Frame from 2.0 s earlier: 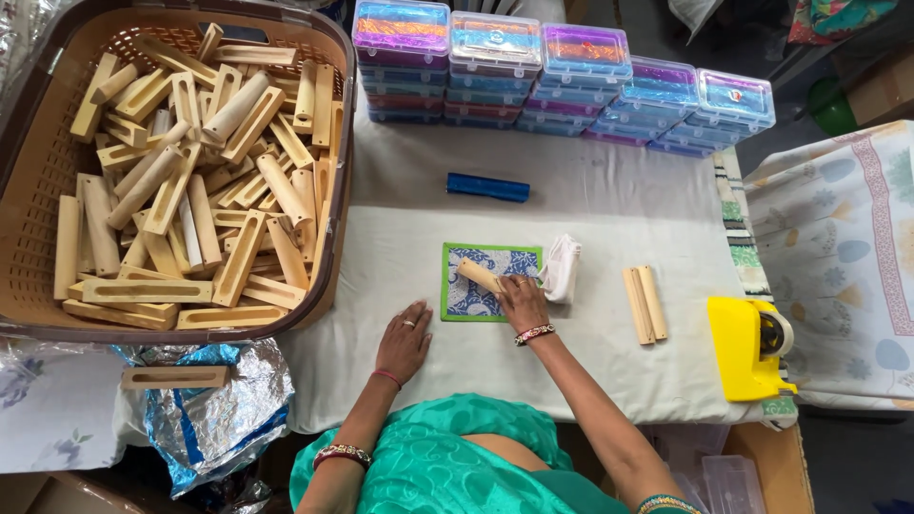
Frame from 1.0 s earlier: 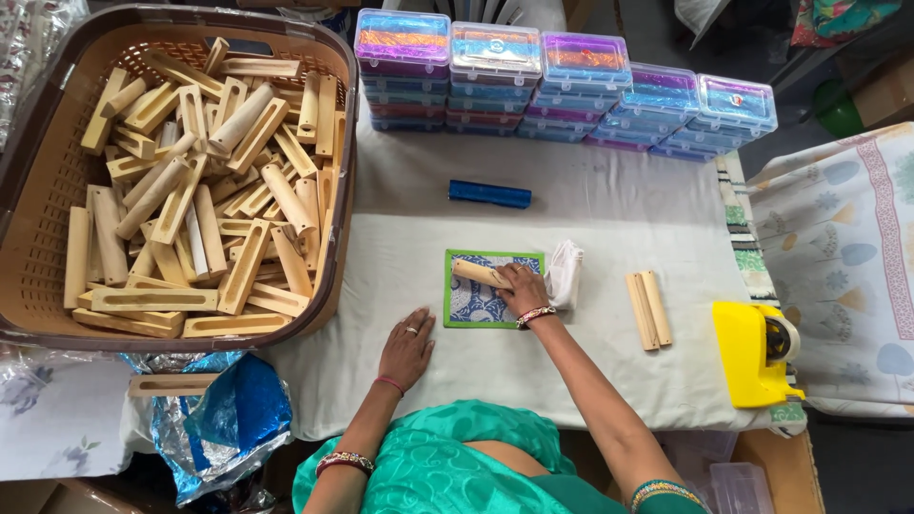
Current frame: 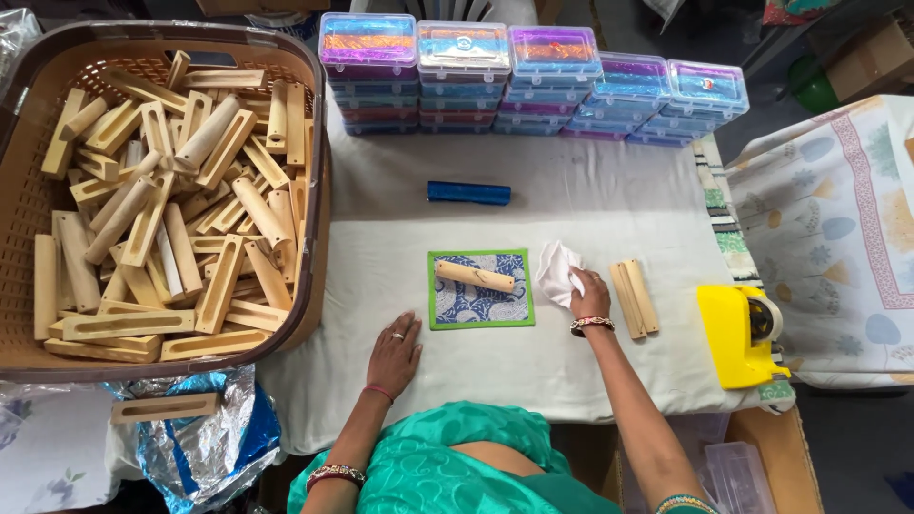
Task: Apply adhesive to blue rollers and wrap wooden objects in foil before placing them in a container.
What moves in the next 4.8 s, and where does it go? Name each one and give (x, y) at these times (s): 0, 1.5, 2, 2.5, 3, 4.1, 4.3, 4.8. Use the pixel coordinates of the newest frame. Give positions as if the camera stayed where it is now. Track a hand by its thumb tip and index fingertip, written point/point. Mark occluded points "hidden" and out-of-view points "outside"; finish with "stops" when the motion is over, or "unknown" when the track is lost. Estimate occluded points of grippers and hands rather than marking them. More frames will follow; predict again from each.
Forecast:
white cloth: (558, 273) (571, 256) stops
blue and silver foil sheet: (207, 425) (207, 425) (214, 423) (236, 405) (392, 357) (442, 346) (448, 346) (458, 341)
left hand: (419, 346)/(418, 319) (223, 439)/(215, 429) (192, 445)/(162, 423) (182, 413)/(184, 382) (185, 410)/(171, 383) (415, 310)/(422, 309) (421, 332)/(424, 323) (436, 330)/(440, 320)
right hand: (574, 288)/(574, 265) (407, 344)/(402, 328) (282, 405)/(256, 403) (295, 378)/(283, 373) (441, 341)/(437, 333) (475, 388)/(466, 380) (475, 393)/(465, 379) (454, 345)/(448, 305)

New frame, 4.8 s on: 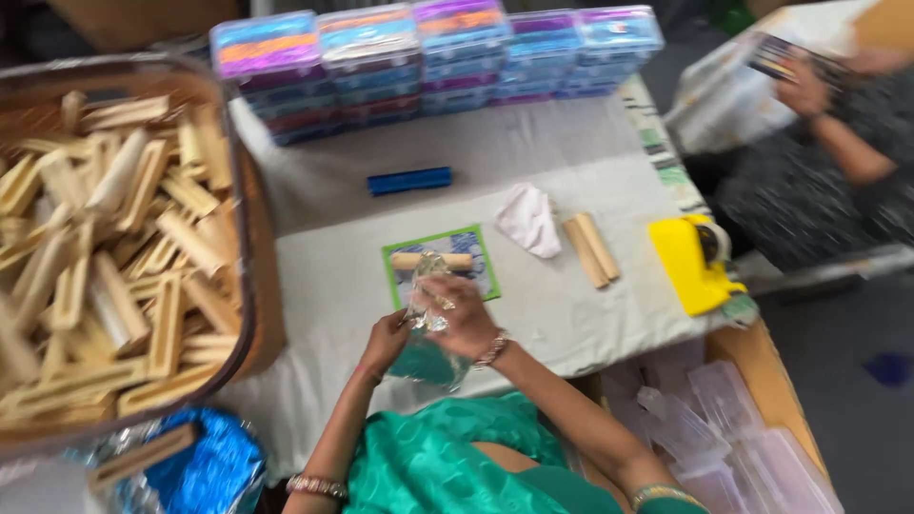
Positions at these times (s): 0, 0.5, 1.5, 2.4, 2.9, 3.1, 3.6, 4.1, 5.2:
blue and silver foil sheet: (433, 328) (440, 332) (433, 326) (430, 321) (436, 308) (441, 318) (440, 324) (439, 322) (455, 285)
left hand: (411, 322)/(415, 311) (411, 332)/(406, 328) (395, 314)/(398, 310) (401, 314)/(397, 315) (412, 350)/(409, 340) (409, 353)/(405, 343) (405, 351)/(406, 348) (400, 345)/(404, 351) (423, 353)/(421, 342)
right hand: (428, 333)/(414, 296) (454, 300)/(458, 296) (479, 305)/(474, 302) (454, 299)/(460, 301) (460, 294)/(464, 295) (462, 294)/(464, 297) (461, 296)/(466, 299) stops

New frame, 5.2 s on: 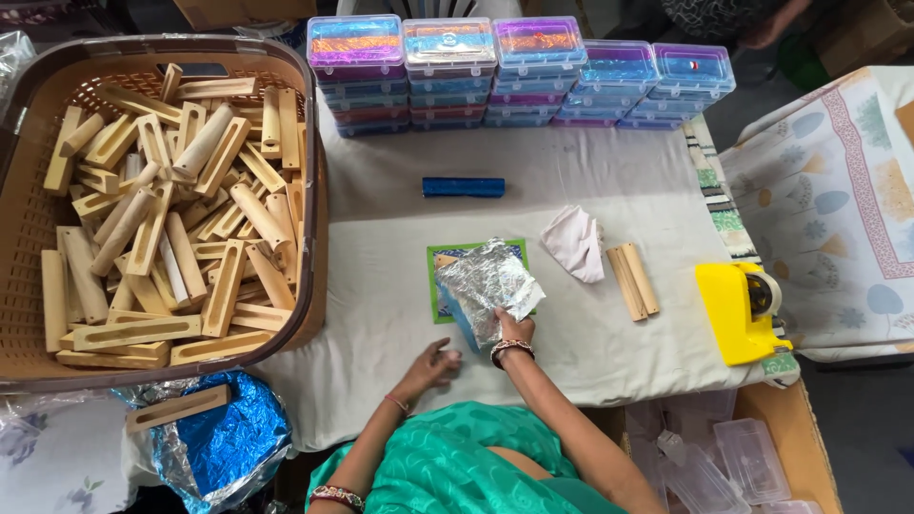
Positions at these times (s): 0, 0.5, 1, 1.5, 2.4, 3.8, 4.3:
blue and silver foil sheet: (488, 290) (478, 290) (471, 299) (482, 316) (467, 331) (463, 309) (471, 312)
left hand: (450, 351)/(448, 340) (488, 372)/(455, 322) (457, 345)/(450, 329) (433, 317)/(433, 319) (439, 295)/(439, 294) (425, 283)/(407, 263) (469, 339)/(459, 294)
right hand: (497, 306)/(502, 305) (490, 313)/(495, 311) (480, 322)/(486, 314) (506, 338)/(508, 337) (456, 378)/(468, 319) (494, 305)/(501, 311) (499, 301)/(509, 304)

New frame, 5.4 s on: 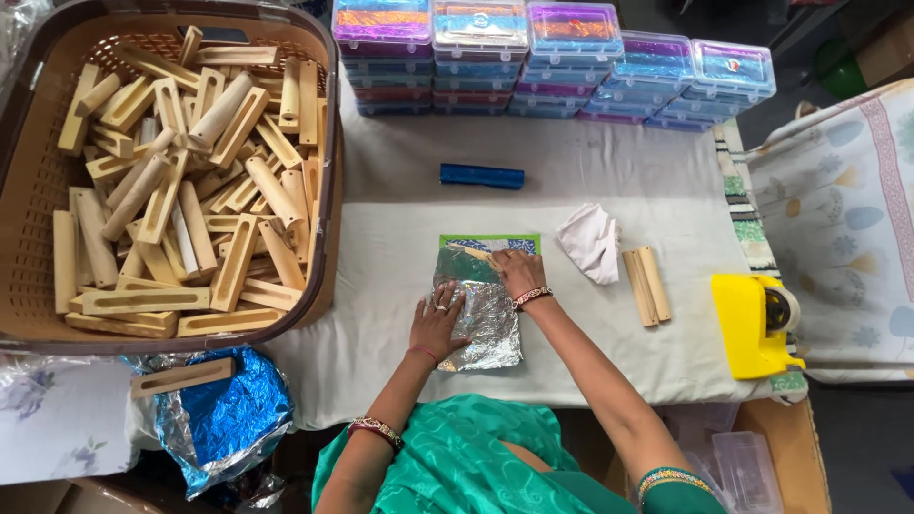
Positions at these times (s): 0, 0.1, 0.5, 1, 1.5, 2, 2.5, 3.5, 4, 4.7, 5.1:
rounded wooden block: (483, 256) (483, 256) (490, 258) (511, 282) (469, 279) (464, 285) (467, 284) (477, 286) stops
left hand: (470, 343)/(463, 292) (470, 344)/(463, 292) (469, 344)/(462, 293) (467, 344)/(461, 292) (461, 340)/(448, 295) (449, 335)/(426, 283) (444, 281)/(423, 250) (444, 288)/(447, 276) (443, 304)/(446, 298) (451, 288)/(448, 274) (449, 300)/(450, 279)
right hand: (503, 273)/(493, 254) (502, 272)/(493, 254) (509, 276)/(507, 255) (521, 306)/(521, 289) (495, 296)/(492, 279) (493, 295)/(486, 278) (493, 296)/(486, 279) (505, 293)/(510, 267) (500, 298)/(496, 281) stops

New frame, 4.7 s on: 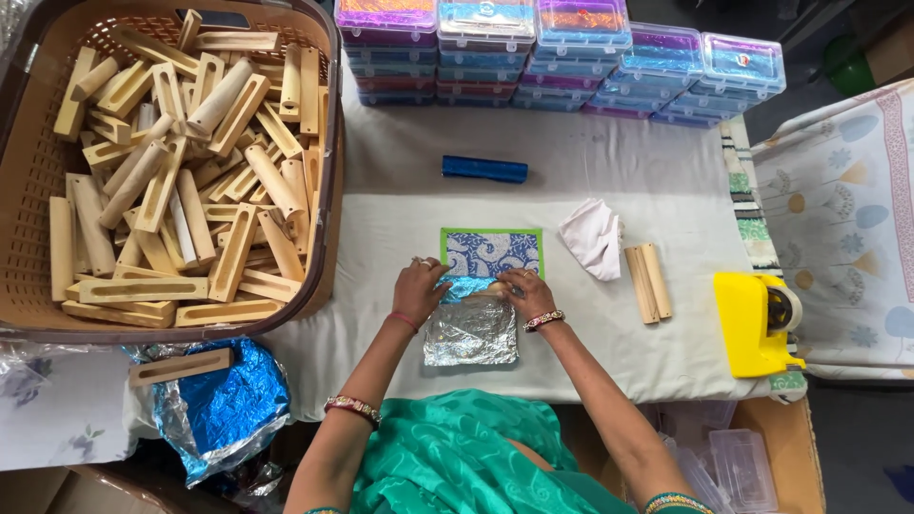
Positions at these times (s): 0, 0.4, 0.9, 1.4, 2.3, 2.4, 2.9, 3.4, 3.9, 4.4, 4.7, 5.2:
rounded wooden block: (473, 290) (474, 288) (471, 275) (468, 280) (468, 271) (469, 270) (463, 274) (466, 274) (465, 273) (467, 273) stops
blue and silver foil sheet: (470, 321) (470, 322) (473, 304) (471, 304) (470, 302) (471, 301) (465, 300) (469, 301) stops
left hand: (449, 283)/(447, 269) (447, 295)/(448, 274) (444, 285)/(441, 264) (419, 284)/(418, 254) (440, 280)/(439, 261) (441, 280)/(439, 261) (435, 283)/(422, 249) (450, 291)/(451, 283) (447, 306)/(449, 288) (448, 278)/(446, 254) (448, 278)/(449, 263) (440, 270)/(448, 262)
right hand: (497, 294)/(498, 277) (495, 295)/(497, 276) (496, 280)/(499, 265) (497, 280)/(498, 268) (486, 282)/(494, 263) (482, 277)/(487, 257) (484, 280)/(484, 269) (486, 282)/(486, 271) (485, 282)/(485, 271) (485, 281)/(484, 271) (486, 281)/(485, 272) (491, 265)/(493, 253)

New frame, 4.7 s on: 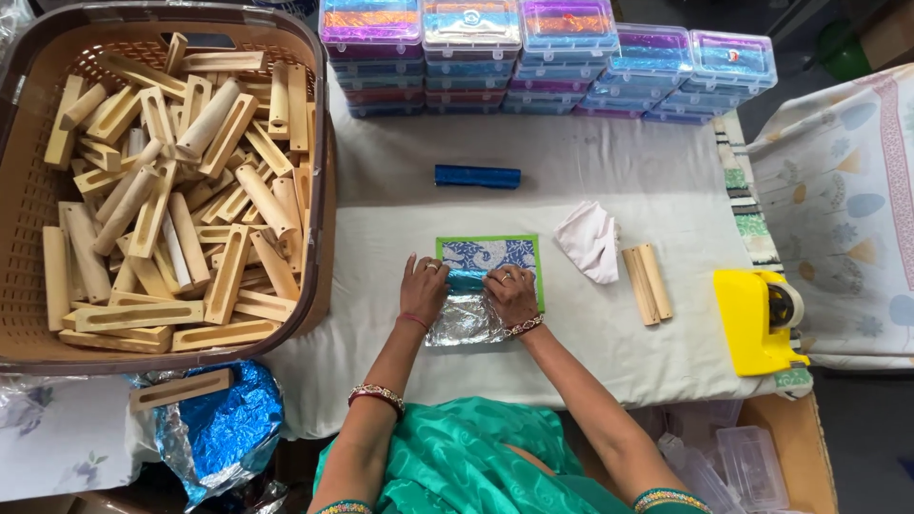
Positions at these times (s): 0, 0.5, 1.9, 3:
right hand: (485, 289)/(484, 280) (489, 273)/(491, 261) (505, 291)/(515, 271) (495, 295)/(497, 277)

